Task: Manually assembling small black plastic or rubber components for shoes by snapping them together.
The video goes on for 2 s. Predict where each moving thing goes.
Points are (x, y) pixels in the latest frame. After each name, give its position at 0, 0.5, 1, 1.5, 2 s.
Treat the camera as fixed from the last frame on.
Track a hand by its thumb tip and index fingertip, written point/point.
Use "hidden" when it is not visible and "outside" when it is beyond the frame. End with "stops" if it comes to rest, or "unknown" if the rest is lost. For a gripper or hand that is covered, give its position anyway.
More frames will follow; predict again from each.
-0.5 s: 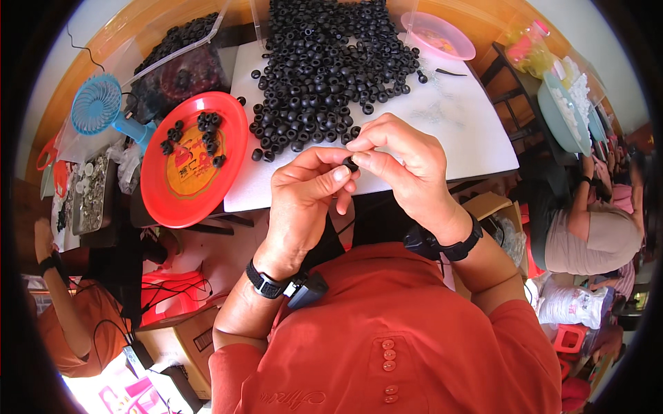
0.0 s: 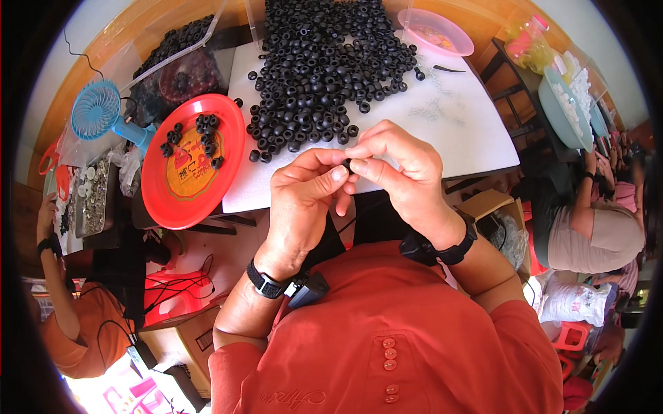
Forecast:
small black ring-shaped component: (348, 166) (340, 171) (323, 170) (309, 170) (311, 174)
right hand: (357, 164)/(353, 159) (358, 204)/(345, 168) (560, 323)/(552, 352) (585, 267)/(583, 275) (542, 211)/(526, 203)

